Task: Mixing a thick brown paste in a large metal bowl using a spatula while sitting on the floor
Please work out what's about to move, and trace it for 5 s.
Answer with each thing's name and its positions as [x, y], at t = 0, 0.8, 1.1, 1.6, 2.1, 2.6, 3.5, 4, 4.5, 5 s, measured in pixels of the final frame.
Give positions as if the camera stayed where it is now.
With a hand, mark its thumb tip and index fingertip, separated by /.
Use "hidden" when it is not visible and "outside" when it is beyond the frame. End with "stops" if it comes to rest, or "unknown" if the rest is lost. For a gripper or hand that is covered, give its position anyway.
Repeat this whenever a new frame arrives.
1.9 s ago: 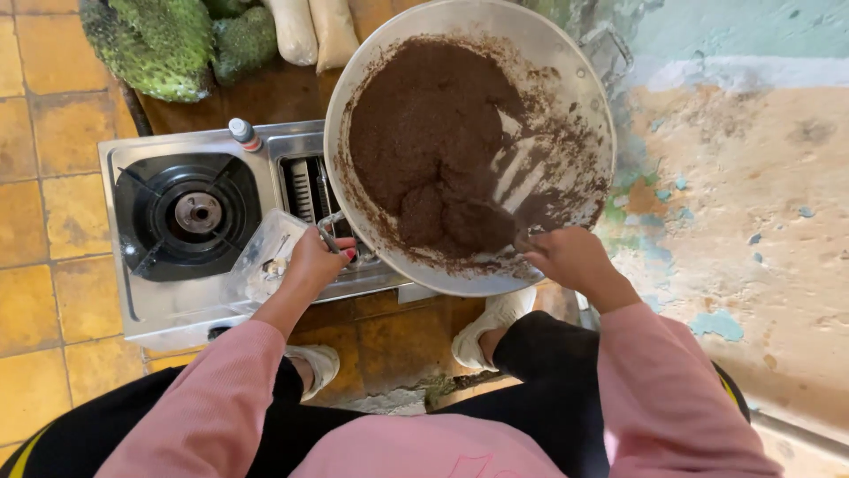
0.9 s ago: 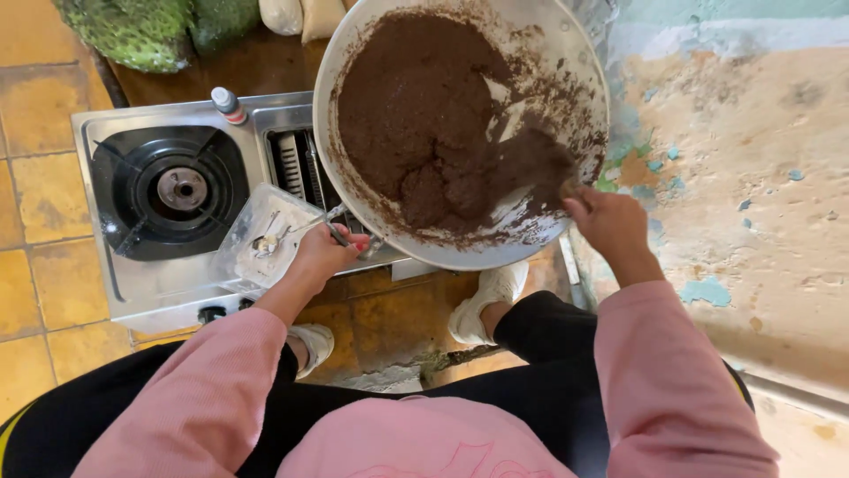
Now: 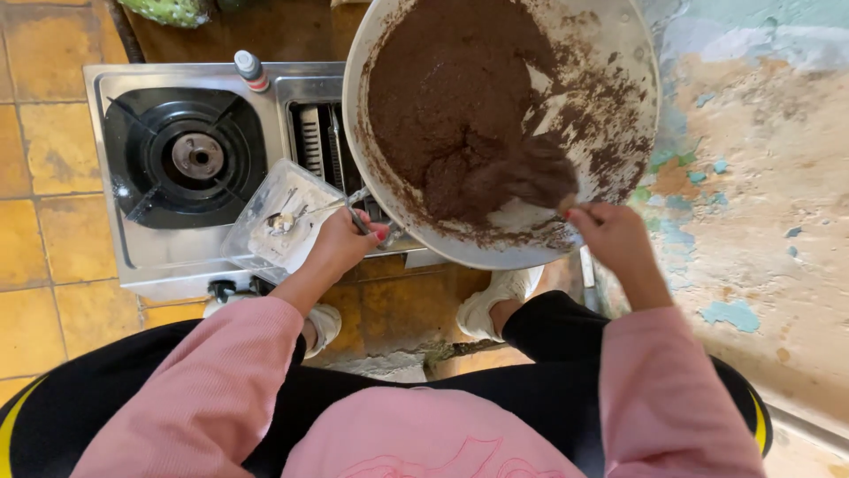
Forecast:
large metal wok: [500, 114] [504, 96] [509, 92] [506, 108] [499, 117] [505, 105] [502, 114] [502, 119] [498, 109] [507, 101]
paste-coated spatula: [557, 194] [440, 158] [459, 64] [526, 141] [575, 210] [468, 166] [545, 111] [566, 207] [529, 189] [467, 106]
left hand: [384, 236]/[369, 223] [387, 242]/[374, 228] [389, 247]/[377, 234] [395, 249]/[374, 235] [389, 237]/[371, 226] [393, 243]/[380, 236] stops
right hand: [562, 215]/[573, 212] [449, 157]/[444, 173] [475, 84]/[463, 84] [532, 165]/[530, 157] [599, 211]/[610, 231] [486, 167]/[487, 174] [573, 128]/[581, 132] [593, 215]/[613, 238] [541, 189]/[546, 201] [471, 103]/[462, 120]

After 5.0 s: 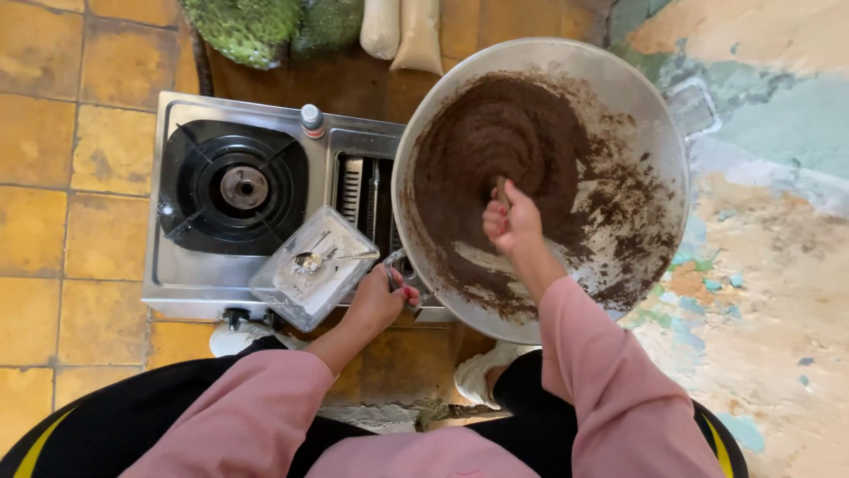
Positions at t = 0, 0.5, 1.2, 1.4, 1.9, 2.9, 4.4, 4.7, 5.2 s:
large metal wok: [541, 190] [536, 201] [532, 197] [540, 191] [532, 203] [539, 190] [543, 200] [544, 200] [542, 207]
paste-coated spatula: [501, 183] [594, 198] [463, 255] [452, 186] [561, 180] [457, 273] [475, 269] [435, 235] [505, 165]
right hand: [506, 181]/[495, 195] [610, 198]/[614, 217] [471, 252]/[471, 269] [462, 187]/[446, 201] [576, 196]/[581, 209] [461, 262]/[464, 282] [486, 261]/[475, 286] [445, 231]/[438, 257] [528, 182]/[518, 204]

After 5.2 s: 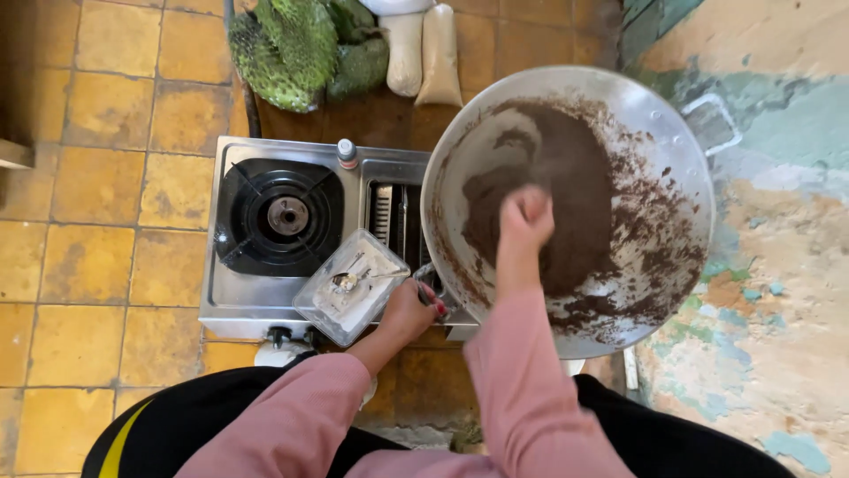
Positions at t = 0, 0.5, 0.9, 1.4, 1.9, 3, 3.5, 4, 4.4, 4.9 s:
paste-coated spatula: [529, 177] [482, 196] [537, 136] [468, 177] [576, 227] [592, 234] [574, 222] [564, 141] [606, 218] [649, 264]
left hand: [445, 311]/[433, 303] [447, 305]/[435, 298] [443, 307]/[433, 302] [444, 308]/[434, 300] [441, 302]/[431, 294] [439, 296]/[427, 288] [442, 301]/[422, 281] [444, 302]/[424, 282] [446, 302]/[427, 282] [448, 300]/[432, 282]
right hand: [552, 191]/[545, 212] [490, 198]/[478, 219] [555, 143]/[545, 160] [478, 184]/[464, 204] [581, 224]/[574, 246] [602, 254]/[604, 272] [573, 235]/[591, 244] [562, 165]/[576, 176] [618, 221]/[616, 242] [650, 277]/[664, 298]

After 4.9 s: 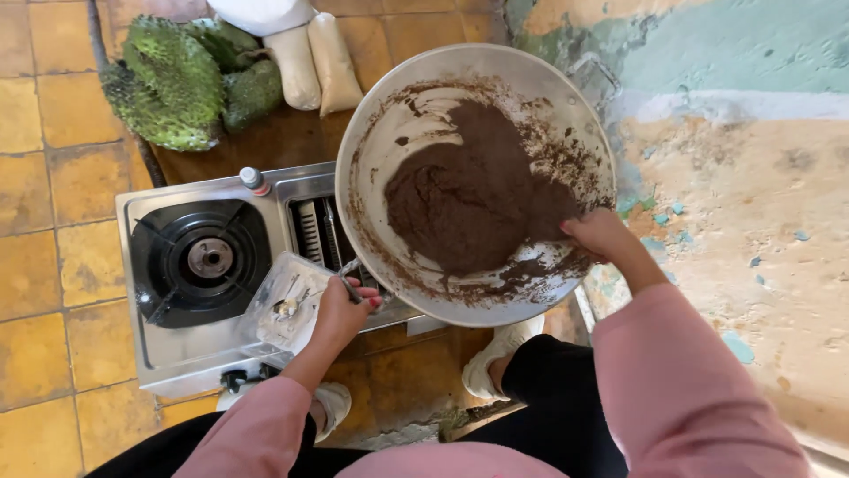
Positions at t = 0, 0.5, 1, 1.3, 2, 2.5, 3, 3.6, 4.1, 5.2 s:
paste-coated spatula: [557, 219] [441, 152] [532, 190] [522, 149] [470, 214] [575, 240] [484, 180] [462, 233] [543, 260] [454, 281]
left hand: [376, 301]/[359, 288] [375, 305]/[359, 289] [378, 302]/[357, 285] [374, 298]/[357, 285] [380, 300]/[356, 284] [377, 297]/[351, 282] [370, 302]/[354, 288] [372, 304]/[353, 286] [374, 294]/[357, 281] [391, 319]/[380, 310]
right hand: [560, 231]/[578, 247] [455, 174]/[470, 175] [544, 198]/[557, 223] [533, 157]/[545, 179] [485, 238]/[508, 237] [589, 242]/[600, 269] [493, 193]/[506, 205] [476, 260]/[487, 264] [556, 255]/[563, 279] [478, 312]/[486, 325]

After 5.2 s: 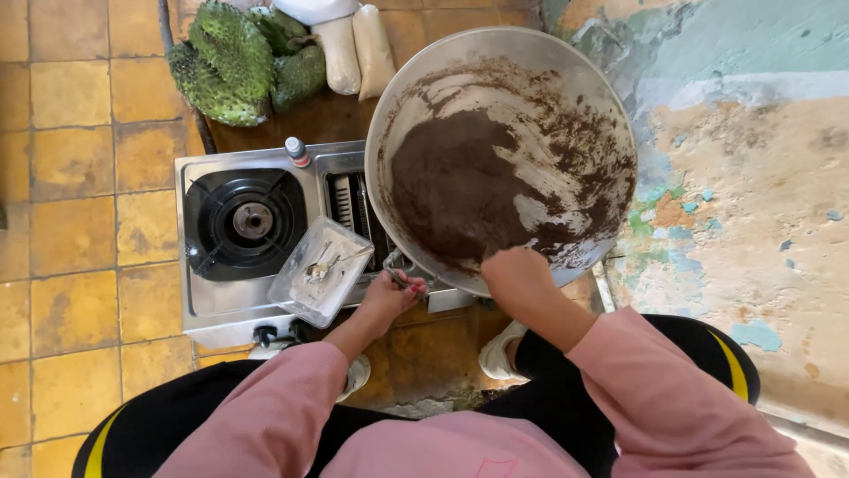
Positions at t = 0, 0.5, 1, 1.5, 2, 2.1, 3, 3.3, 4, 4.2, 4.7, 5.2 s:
paste-coated spatula: [480, 247] [466, 223] [516, 174] [572, 235] [472, 226] [452, 205] [543, 224] [589, 240] [493, 159] [482, 169] [514, 262] [476, 177]
left hand: [416, 287]/[406, 278] [426, 301]/[415, 292] [424, 291]/[411, 281] [403, 277]/[416, 280] [405, 286]/[412, 291] [408, 287]/[416, 292] [420, 286]/[421, 284] [418, 285]/[421, 286] [426, 283]/[433, 291] [422, 285]/[431, 293] [424, 290]/[423, 286] [433, 296]/[433, 293]
right hand: [501, 278]/[508, 290] [478, 244]/[483, 250] [528, 173]/[551, 193] [592, 231]/[606, 253] [476, 212]/[477, 233] [460, 196]/[456, 213] [562, 228]/[553, 234] [607, 239]/[636, 262] [495, 168]/[510, 182] [486, 187]/[503, 184] [529, 287]/[533, 283] [476, 201]/[479, 202]

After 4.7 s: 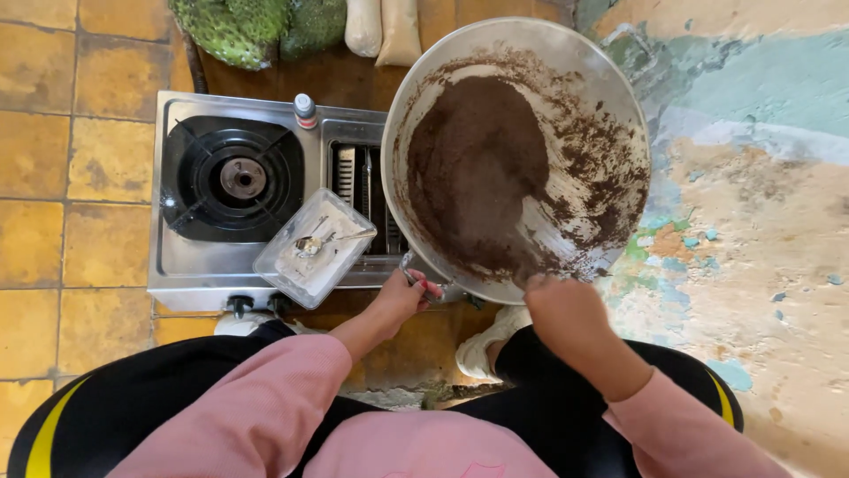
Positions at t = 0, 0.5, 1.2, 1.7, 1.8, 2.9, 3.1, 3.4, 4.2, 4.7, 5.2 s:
paste-coated spatula: [527, 271] [495, 173] [617, 221] [589, 235] [616, 214] [612, 235] [637, 187] [612, 209] [610, 194] [595, 237] [606, 242]
right hand: [539, 299]/[542, 295] [491, 199]/[494, 200] [633, 224]/[667, 253] [595, 258]/[607, 267] [616, 238]/[631, 246] [621, 252]/[625, 271] [640, 210]/[646, 215] [622, 228]/[623, 249] [621, 211]/[630, 232] [612, 251]/[616, 264] [603, 267]/[605, 270]

